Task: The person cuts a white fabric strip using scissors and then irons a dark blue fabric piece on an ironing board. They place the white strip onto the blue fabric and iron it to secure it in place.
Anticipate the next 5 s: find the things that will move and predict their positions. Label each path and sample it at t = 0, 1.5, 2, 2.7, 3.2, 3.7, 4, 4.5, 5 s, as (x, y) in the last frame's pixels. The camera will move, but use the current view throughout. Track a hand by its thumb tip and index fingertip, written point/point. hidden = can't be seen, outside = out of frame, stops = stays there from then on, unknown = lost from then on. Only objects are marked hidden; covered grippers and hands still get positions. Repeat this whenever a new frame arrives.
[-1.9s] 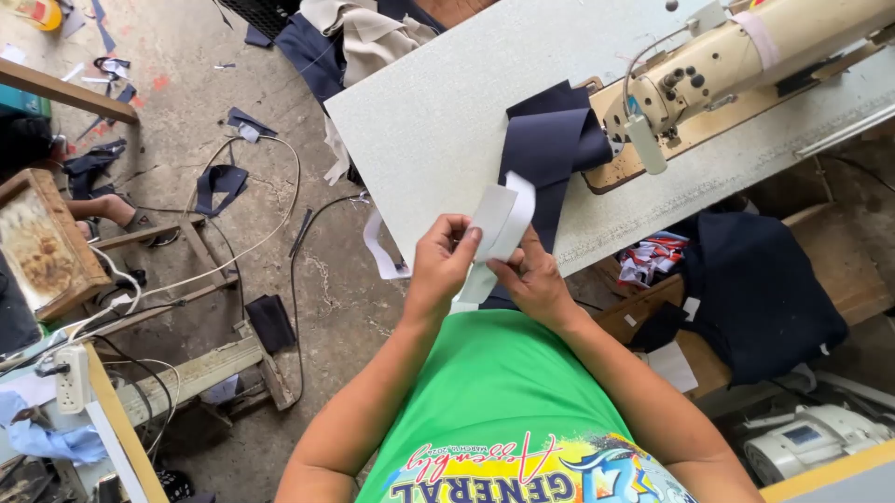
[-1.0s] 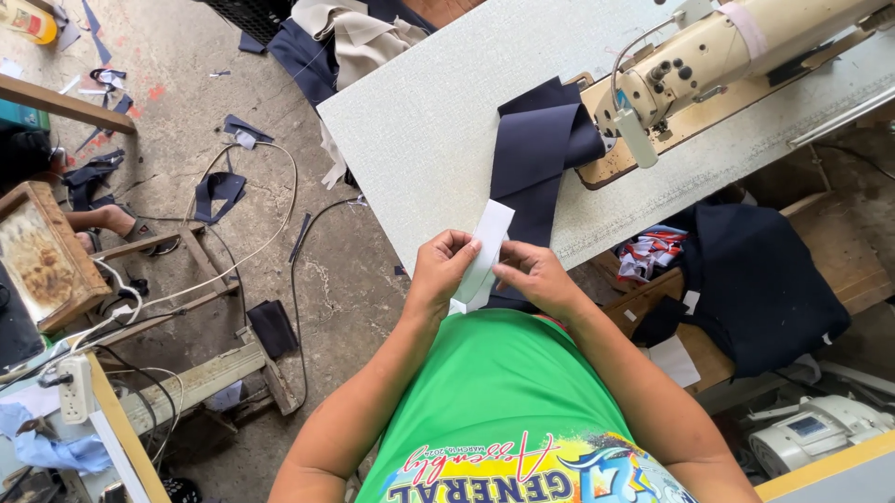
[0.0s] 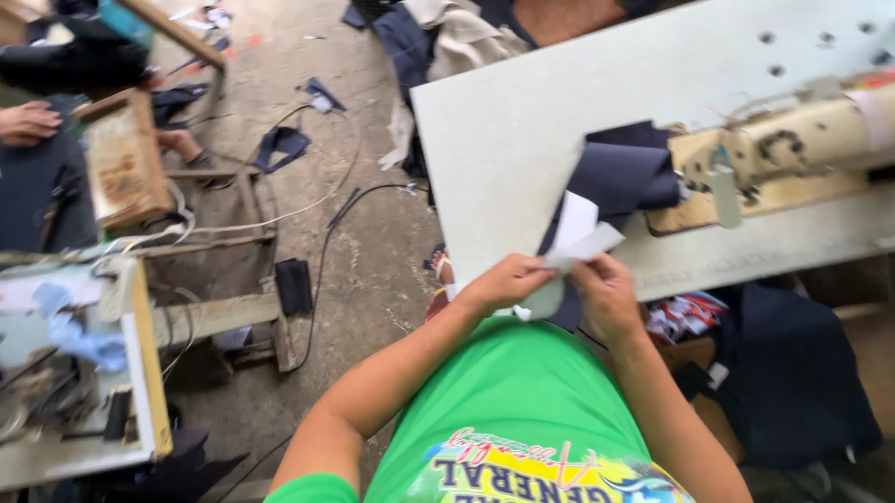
long white fabric strip: (566, 251) (319, 332) (195, 486) (202, 444) (189, 431) (180, 436) (179, 442) (175, 469) (190, 421)
large black-handled scissors: (53, 212) (53, 212) (53, 212) (53, 212) (53, 212) (53, 212) (71, 203) (132, 266) (206, 341)
left hand: (556, 270)/(559, 279) (318, 345)/(329, 353) (201, 480)/(214, 470) (201, 443)/(209, 426) (183, 430)/(191, 418) (173, 435)/(182, 422) (173, 442)/(179, 427) (169, 466)/(175, 458) (189, 419)/(194, 409)
right hand: (570, 263)/(571, 257) (394, 284)/(391, 291) (221, 282)/(219, 278) (29, 147)/(50, 154) unknown

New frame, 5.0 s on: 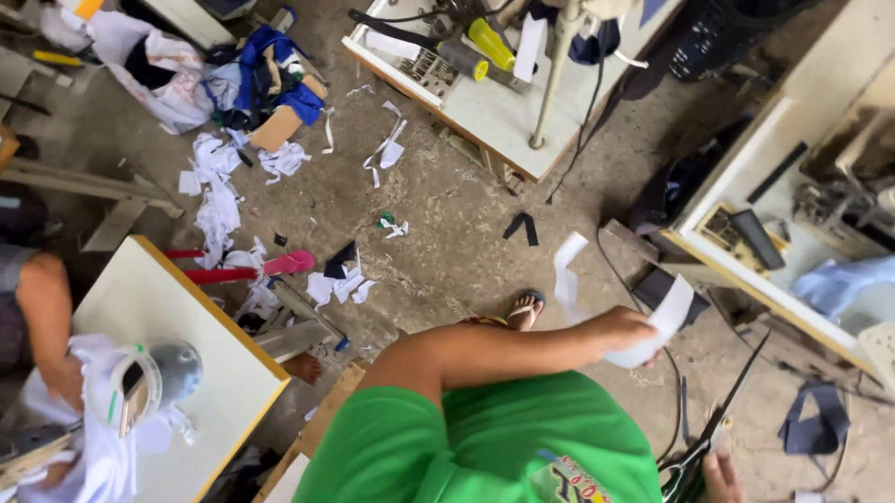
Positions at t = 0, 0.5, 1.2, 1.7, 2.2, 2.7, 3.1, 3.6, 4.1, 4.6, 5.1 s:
long white fabric strip: (654, 324) (688, 436) outside outside outside outside outside outside outside outside outside
large black-handled scissors: (709, 436) (622, 488) outside outside outside outside outside outside outside outside outside
left hand: (658, 333)/(661, 340) (679, 461)/(681, 468) outside outside outside outside outside outside outside outside outside
right hand: (703, 445)/(694, 434) (604, 501)/(622, 485) outside outside outside outside outside outside outside outside outside

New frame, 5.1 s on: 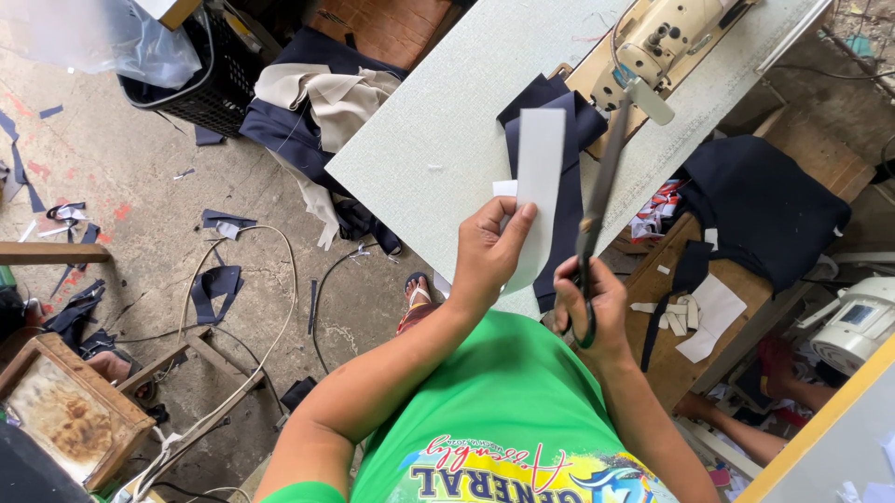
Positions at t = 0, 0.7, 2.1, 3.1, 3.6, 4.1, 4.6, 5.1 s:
long white fabric strip: (537, 196) (555, 237) (597, 215) (606, 224) (464, 205) (527, 268) (524, 248) (530, 237)
large black-handled scissors: (592, 226) (630, 153) (751, 147) (804, 238) (666, 263) (631, 225) (592, 208) (601, 204)
left hand: (529, 209)/(532, 219) (566, 242)/(567, 249) (526, 289)/(522, 300) (430, 225)/(425, 229) (321, 184)/(308, 187) (536, 280)/(535, 269) (546, 260)/(549, 260) (529, 224)/(551, 207)
right hand: (557, 281)/(556, 277) (578, 206)/(583, 214) (701, 159)/(694, 153) (782, 222)/(777, 219) (638, 273)/(638, 276) (589, 273)/(589, 266) (541, 265)/(547, 261) (544, 256)/(548, 256)

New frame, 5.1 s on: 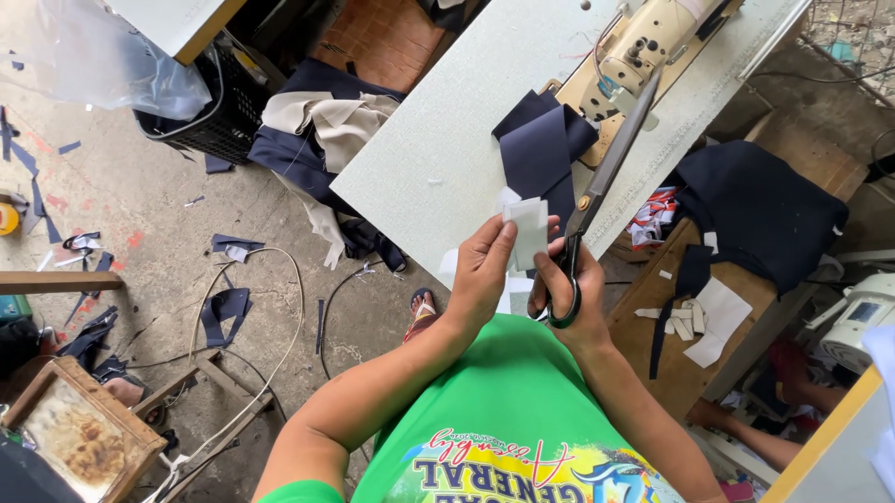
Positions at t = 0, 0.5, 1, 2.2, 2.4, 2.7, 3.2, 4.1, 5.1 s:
long white fabric strip: (523, 238) (500, 249) (519, 252) (517, 276) (514, 279) (513, 275) (507, 279) (492, 274) (504, 278)
large black-handled scissors: (589, 204) (581, 206) (627, 193) (594, 204) (593, 204) (591, 202) (586, 203) (596, 237) (580, 346)
left hand: (520, 224)/(540, 207) (538, 245)/(558, 226) (530, 256)/(535, 270) (540, 276)/(532, 304) (534, 271)/(526, 302) (529, 271)/(525, 296) (523, 277)/(525, 298) (501, 265)/(509, 282) (516, 279)/(500, 305)
right hand: (538, 256)/(542, 256) (531, 253)/(535, 266) (565, 250)/(573, 249) (550, 265)/(558, 262) (549, 268)/(557, 263) (546, 266)/(553, 260) (546, 265)/(551, 260) (564, 298)/(570, 287) (597, 406)/(580, 382)

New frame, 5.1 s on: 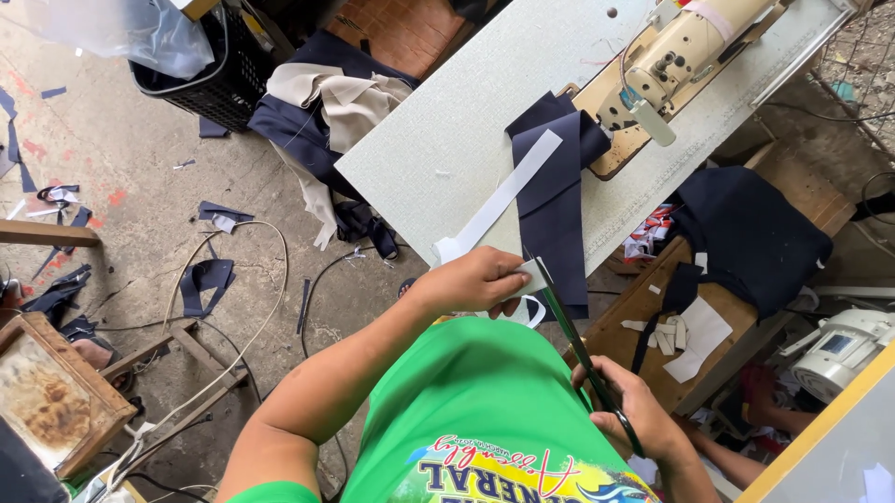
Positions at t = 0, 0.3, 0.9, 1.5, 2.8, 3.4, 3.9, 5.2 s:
long white fabric strip: (515, 277) (520, 278) (523, 279) (532, 254) (396, 252) (470, 246) (355, 206) (396, 239)
large black-handled scissors: (580, 352) (579, 348) (575, 344) (605, 302) (601, 221) (583, 221) stops
left hand: (526, 279)/(507, 304) (529, 282)/(508, 305) (533, 281)/(514, 305) (550, 249)/(532, 280) (330, 233)/(369, 234) (492, 223)/(513, 224) (116, 103)/(121, 78) (138, 209)/(132, 198)
right hand: (592, 413)/(574, 387) (590, 411)/(570, 378) (586, 406)/(569, 374) (587, 346)/(584, 346) (578, 236)/(610, 225) (486, 304)/(490, 264) (533, 313)/(540, 322) (634, 265)/(648, 262)

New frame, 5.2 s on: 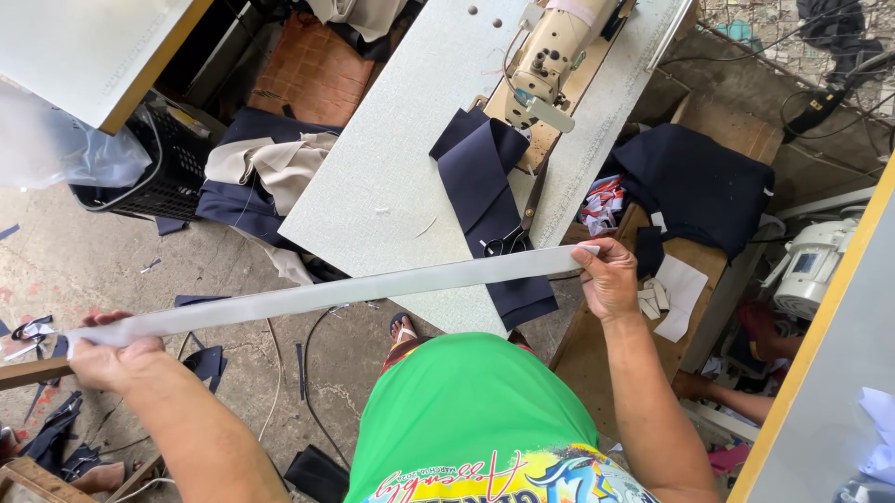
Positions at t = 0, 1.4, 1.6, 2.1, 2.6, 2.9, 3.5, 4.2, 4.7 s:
long white fabric strip: (343, 292) (471, 285) (446, 279) (424, 293) (418, 300) (419, 294) (454, 334) (289, 417) outside
large black-handled scissors: (526, 221) (526, 221) (526, 221) (530, 215) (527, 214) (528, 226) (610, 302) (550, 214) (534, 221)
dark blue fabric band: (482, 196) (482, 196) (482, 196) (482, 196) (482, 196) (482, 196) (487, 202) (387, 293) outside
left hand: (89, 334)/(80, 325) (464, 290)/(465, 308) (443, 287)/(445, 304) (421, 292)/(431, 307) (420, 295)/(426, 312) (421, 292)/(428, 306) (505, 323)/(510, 318) (262, 408)/(267, 402) outside
right hand: (575, 252)/(586, 246) (492, 253)/(490, 253) (505, 249)/(526, 227) (504, 247)/(535, 226) (498, 247)/(534, 228) (519, 247)/(529, 237) (596, 332)/(594, 316) (542, 244)/(550, 221) (515, 240)/(531, 228)

